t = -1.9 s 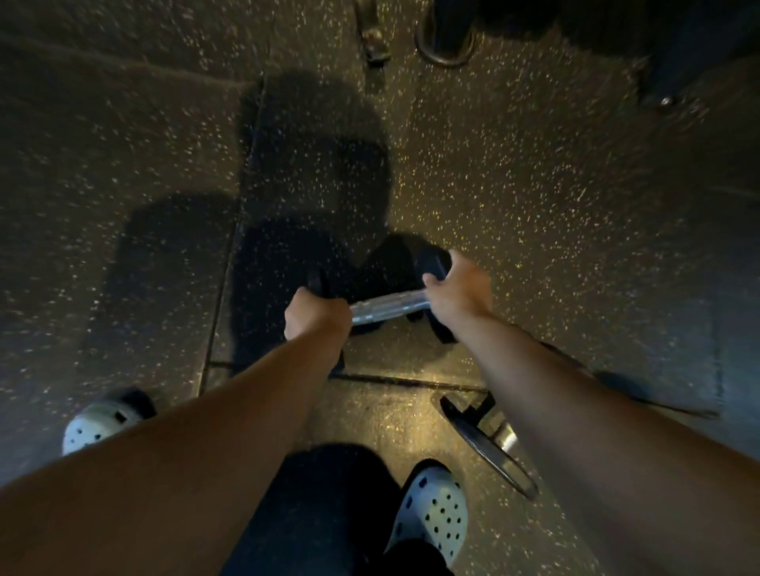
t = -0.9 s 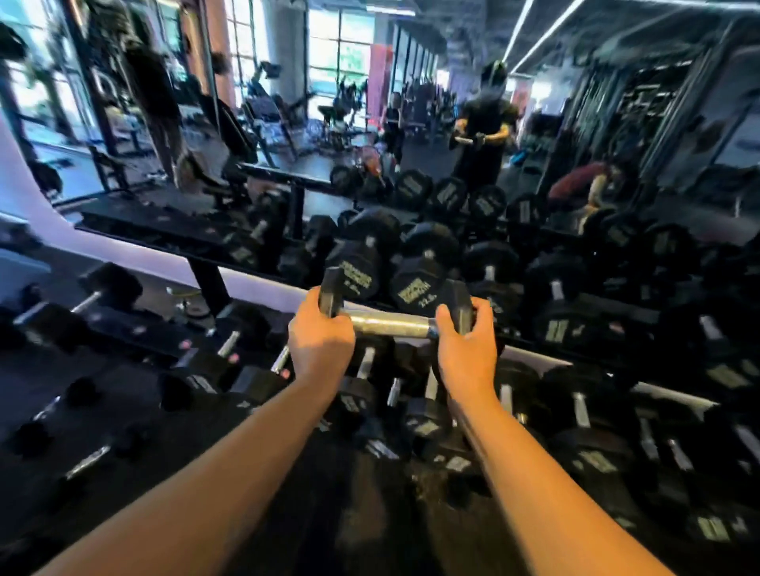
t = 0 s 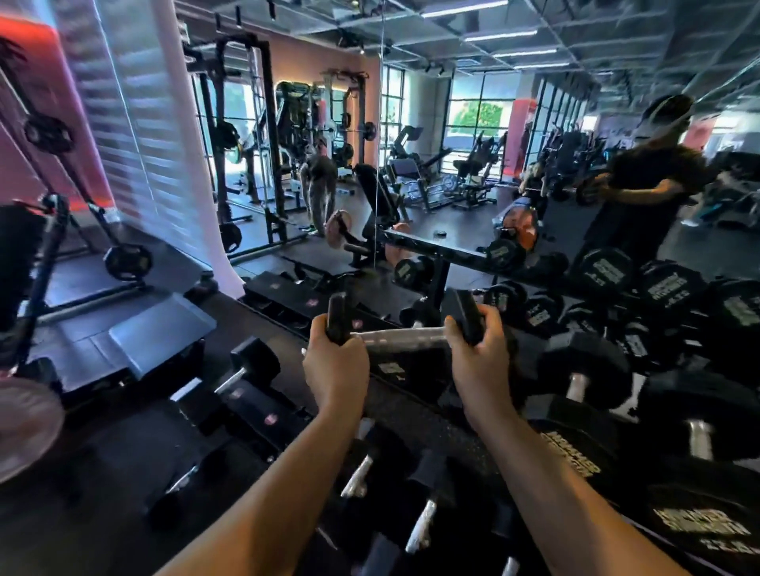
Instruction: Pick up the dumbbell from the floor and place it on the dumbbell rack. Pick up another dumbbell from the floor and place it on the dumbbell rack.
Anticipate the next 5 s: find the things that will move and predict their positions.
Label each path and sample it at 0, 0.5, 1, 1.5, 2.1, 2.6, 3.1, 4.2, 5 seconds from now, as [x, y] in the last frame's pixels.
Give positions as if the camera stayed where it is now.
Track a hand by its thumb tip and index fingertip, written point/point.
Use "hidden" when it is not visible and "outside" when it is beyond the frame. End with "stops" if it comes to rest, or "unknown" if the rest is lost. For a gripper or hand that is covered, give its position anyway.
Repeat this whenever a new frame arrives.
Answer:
small black dumbbell with thin heads and chrome handle: [401, 340] [329, 267] [272, 240] [264, 253] [267, 265] [267, 263] [264, 244] hidden hidden
left hand: [348, 343]/[350, 326] [293, 263]/[290, 264] [254, 248]/[245, 245] [251, 262]/[240, 265] [254, 273]/[244, 277] [256, 269]/[242, 276] [274, 241]/[264, 243] [618, 435]/[651, 431] unknown
right hand: [450, 315]/[460, 308] [355, 254]/[358, 248] [293, 236]/[294, 231] [279, 248]/[281, 243] [280, 261]/[282, 256] [278, 259]/[281, 258] [307, 237]/[306, 237] [682, 508]/[705, 509] unknown

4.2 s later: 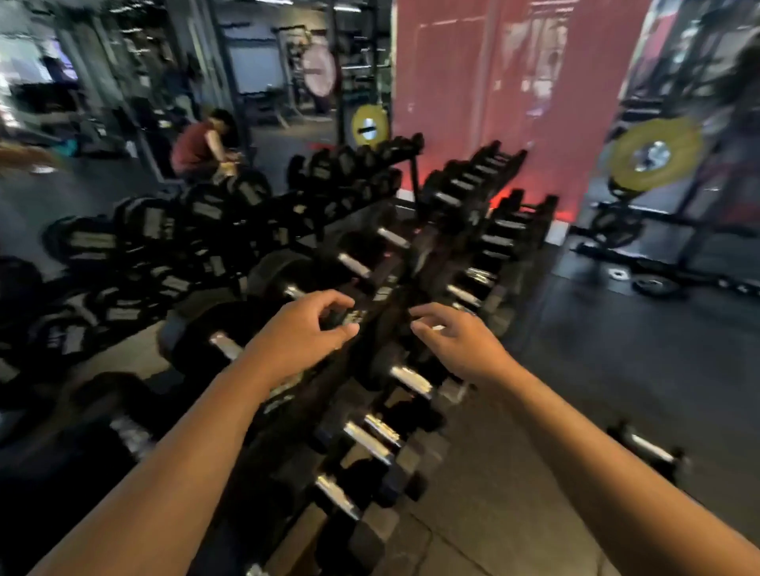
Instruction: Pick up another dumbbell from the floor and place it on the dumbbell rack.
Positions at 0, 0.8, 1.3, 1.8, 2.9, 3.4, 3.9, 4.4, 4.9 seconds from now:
small black dumbbell with thin heads and chrome handle: hidden [623, 487] [623, 487] [623, 487] [676, 442] outside [690, 227] [481, 215] [301, 248]
left hand: [358, 326]/[357, 305] [659, 351]/[654, 336] [695, 379]/[690, 353] [667, 429]/[650, 407] [662, 421]/[658, 411] [736, 278]/[731, 263] [647, 219]/[632, 205] [454, 210]/[438, 199] [270, 251]/[258, 242]
right hand: [414, 321]/[408, 311] [718, 384]/[720, 375] [739, 412]/[755, 413] [696, 459]/[712, 470] [707, 456]/[720, 462] outside [714, 222]/[724, 215] [502, 200]/[506, 190] [314, 216]/[311, 205]

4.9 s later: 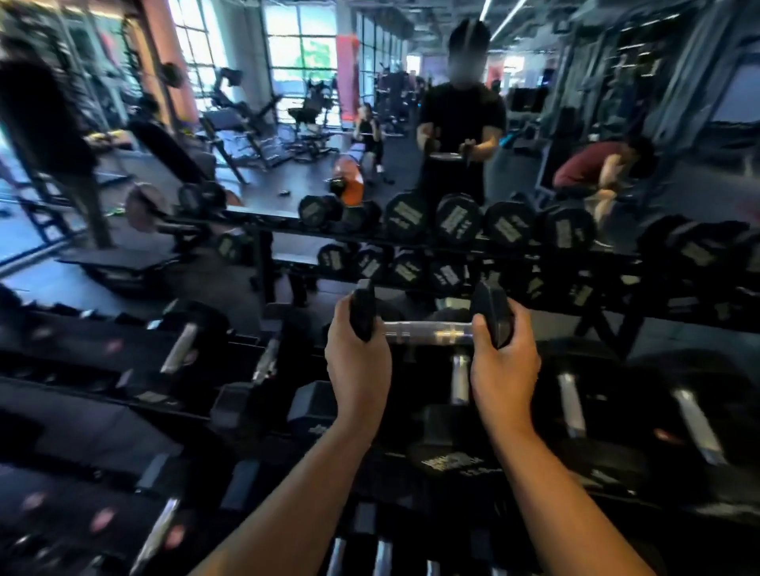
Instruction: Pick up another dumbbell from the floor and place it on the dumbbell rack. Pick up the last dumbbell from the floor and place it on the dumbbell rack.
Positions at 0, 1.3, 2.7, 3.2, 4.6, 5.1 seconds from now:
small black dumbbell with thin heads and chrome handle: [429, 333] outside [20, 317] [21, 318] hidden hidden
left hand: [366, 313]/[358, 295] outside outside outside [178, 553]/[215, 534] outside
right hand: [469, 309]/[486, 292] [3, 243]/[20, 224] [36, 293]/[37, 284] [35, 294]/[48, 290] outside unknown

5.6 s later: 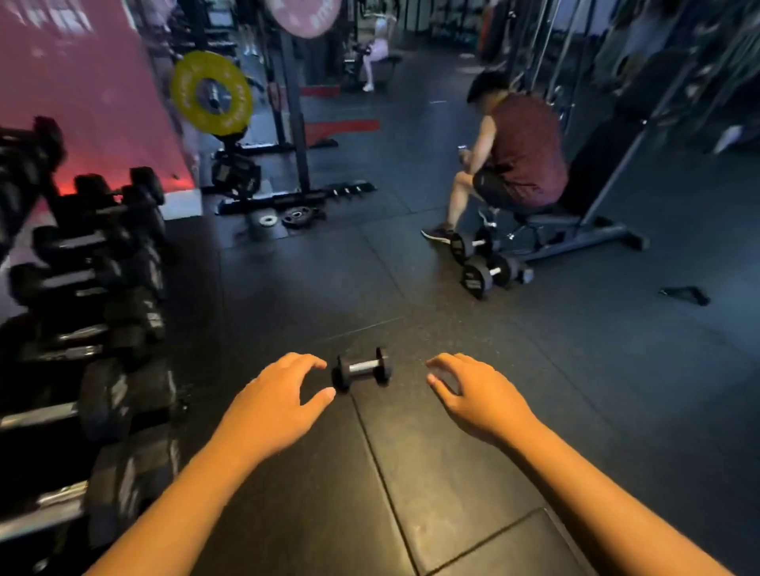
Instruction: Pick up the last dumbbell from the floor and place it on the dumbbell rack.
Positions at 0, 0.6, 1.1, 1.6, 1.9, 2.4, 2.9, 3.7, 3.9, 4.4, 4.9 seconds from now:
black dumbbell with thicker heads and chrome handle: [362, 367] [362, 367] [362, 367] [366, 364] [367, 368] [351, 328] [311, 243] [63, 408] outside hidden hidden
left hand: [340, 380]/[333, 355] [349, 287]/[340, 282] [347, 314]/[332, 309] [354, 358]/[338, 352] [348, 365]/[338, 360] [333, 324]/[318, 316] [288, 242]/[259, 236] outside unknown
right hand: [426, 370]/[428, 361] [393, 286]/[397, 288] [379, 314]/[385, 311] [376, 351]/[383, 344] [377, 355]/[385, 353] [365, 315]/[372, 310] [327, 223]/[336, 217] [82, 336]/[76, 306] outside unknown

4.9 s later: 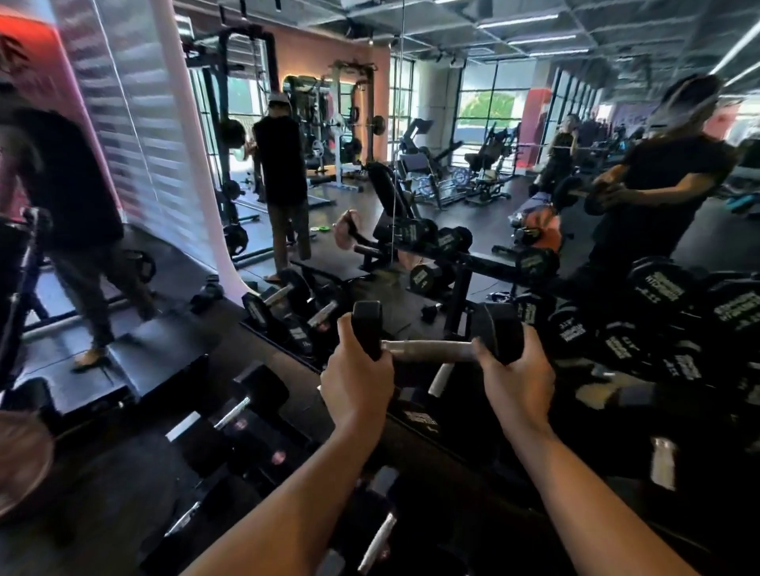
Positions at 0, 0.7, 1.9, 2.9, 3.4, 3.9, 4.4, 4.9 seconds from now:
black dumbbell with thicker heads and chrome handle: [431, 352] [366, 301] [367, 332] [358, 335] stops
left hand: [383, 344]/[353, 312] [345, 315]/[319, 308] [361, 352]/[335, 354] [282, 290]/[256, 307] [254, 279]/[236, 289] [261, 298]/[248, 296] [268, 289]/[246, 312] [302, 312]/[290, 316]
right hand: [476, 338]/[500, 320] [387, 288]/[401, 275] [380, 321]/[384, 310] [326, 270]/[331, 258] [285, 259]/[287, 262] [283, 267]/[285, 275] [299, 268]/[301, 271] [322, 280]/[326, 288]

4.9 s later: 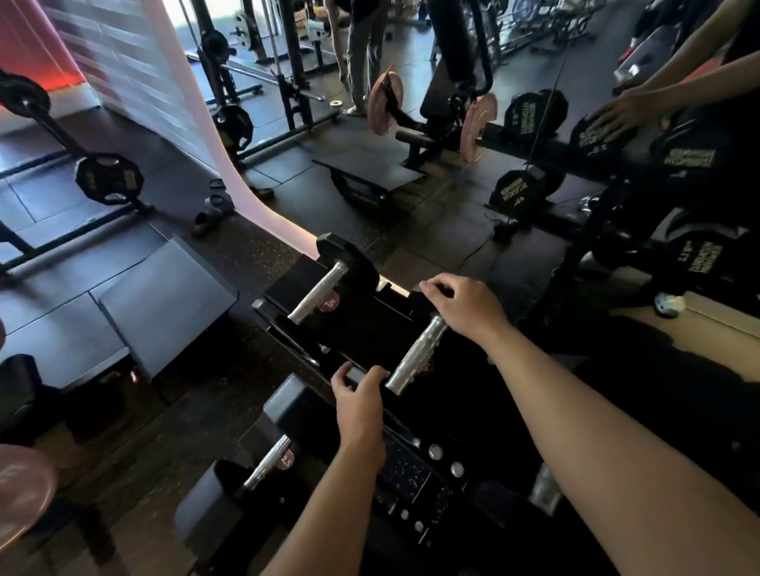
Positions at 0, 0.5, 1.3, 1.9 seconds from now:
black dumbbell with thicker heads and chrome handle: [550, 482] [550, 482] [580, 466] [577, 466]
left hand: [390, 369]/[358, 361] [385, 371]/[357, 365] [544, 478]/[475, 472] [531, 483]/[473, 476]
right hand: [423, 281]/[424, 288] [419, 284]/[421, 294] [585, 346]/[575, 336] [581, 369]/[574, 360]

